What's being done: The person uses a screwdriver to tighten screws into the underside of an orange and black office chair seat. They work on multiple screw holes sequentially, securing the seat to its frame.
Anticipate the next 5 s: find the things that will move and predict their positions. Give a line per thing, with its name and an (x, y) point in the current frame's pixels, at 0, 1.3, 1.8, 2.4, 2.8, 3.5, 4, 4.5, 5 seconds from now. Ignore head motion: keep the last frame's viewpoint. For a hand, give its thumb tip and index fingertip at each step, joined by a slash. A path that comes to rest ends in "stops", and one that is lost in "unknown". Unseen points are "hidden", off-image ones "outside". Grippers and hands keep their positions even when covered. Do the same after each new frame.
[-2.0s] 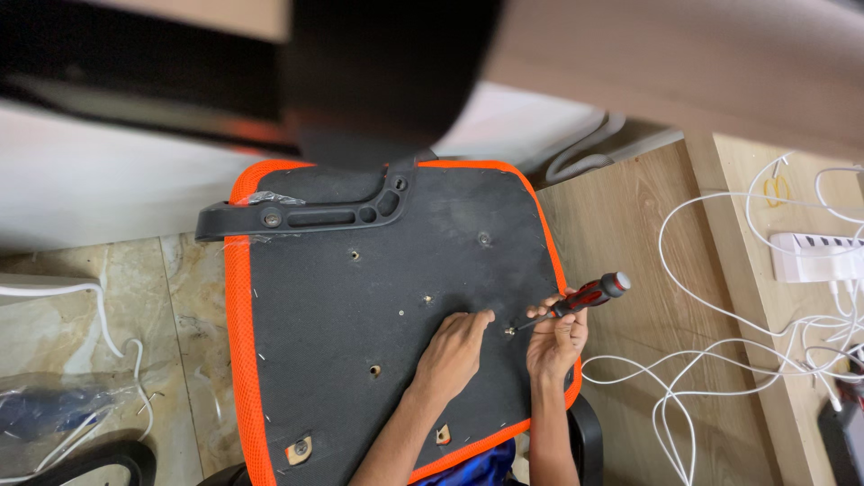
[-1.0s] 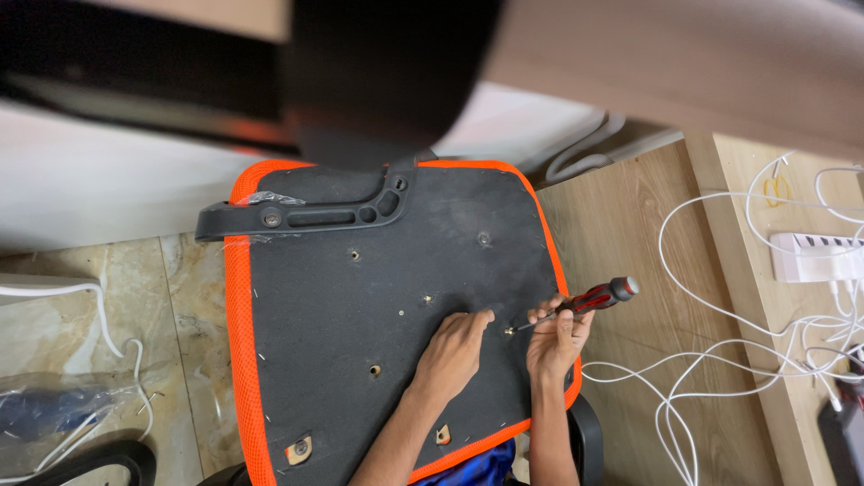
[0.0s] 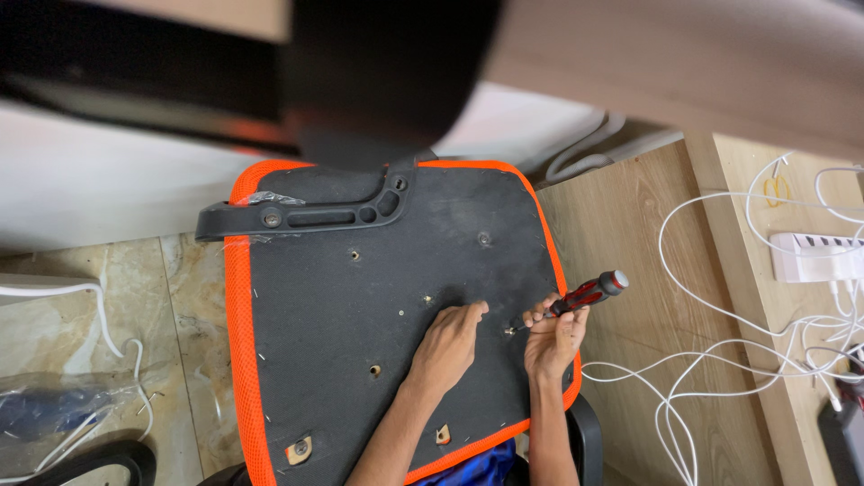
red and black screwdriver: (581, 297) (582, 301) (587, 308) (557, 283) (501, 270) (492, 273) (488, 277) stops
left hand: (468, 322)/(479, 304) (449, 306)/(457, 286) (451, 304)/(458, 287) (428, 293)/(433, 277) (424, 296)/(429, 279) (444, 299)/(441, 290) stops
right hand: (570, 315)/(571, 301) (573, 317)/(557, 304) (572, 325)/(554, 312) (534, 297)/(522, 282) (484, 287)/(475, 267) (475, 294)/(467, 270) (470, 297)/(462, 274) stops

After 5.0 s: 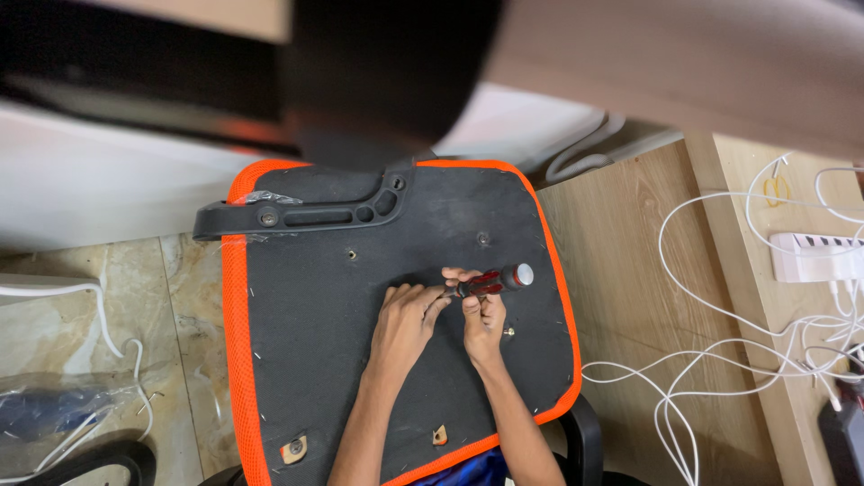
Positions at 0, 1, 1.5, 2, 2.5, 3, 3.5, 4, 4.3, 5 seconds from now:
right hand: (468, 300)/(460, 277) (467, 300)/(474, 261) (459, 299)/(467, 269) (459, 302)/(457, 284) (460, 299)/(459, 277) (463, 299)/(461, 280) (465, 299)/(460, 277) (468, 295)/(462, 269) (465, 298)/(465, 277) (462, 294)/(466, 275)

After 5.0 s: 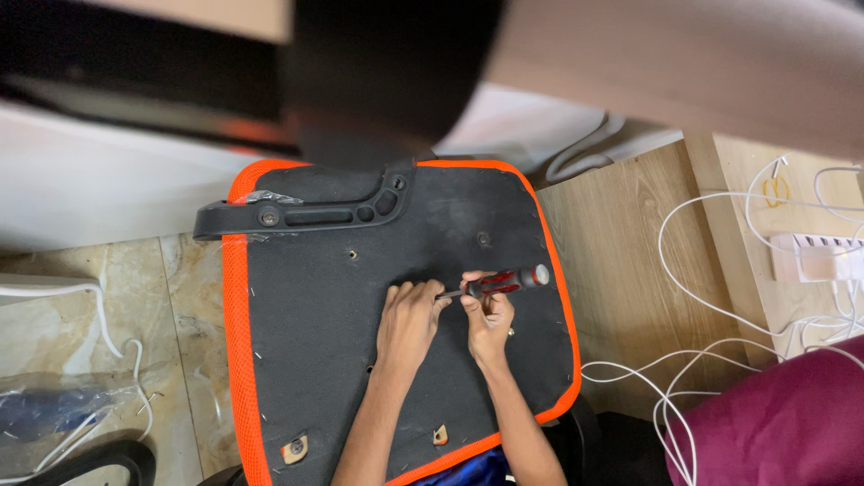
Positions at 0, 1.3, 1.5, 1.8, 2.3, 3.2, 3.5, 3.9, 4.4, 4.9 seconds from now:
right hand: (463, 294)/(467, 275) (460, 308)/(463, 282) (457, 298)/(467, 274) (469, 301)/(471, 277) (455, 306)/(461, 281) (457, 302)/(459, 282) (469, 299)/(473, 265) (474, 297)/(478, 270) stops

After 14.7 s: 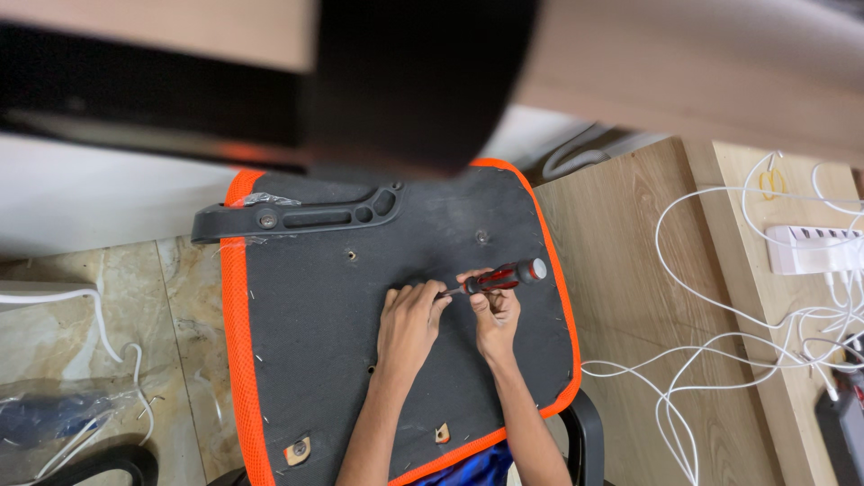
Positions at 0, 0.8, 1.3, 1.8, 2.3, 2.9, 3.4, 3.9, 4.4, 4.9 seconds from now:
right hand: (473, 295)/(476, 274) (468, 296)/(474, 277) (468, 291)/(479, 269) (463, 301)/(470, 275) (464, 297)/(467, 274) (455, 299)/(469, 277) (469, 295)/(474, 271) stops

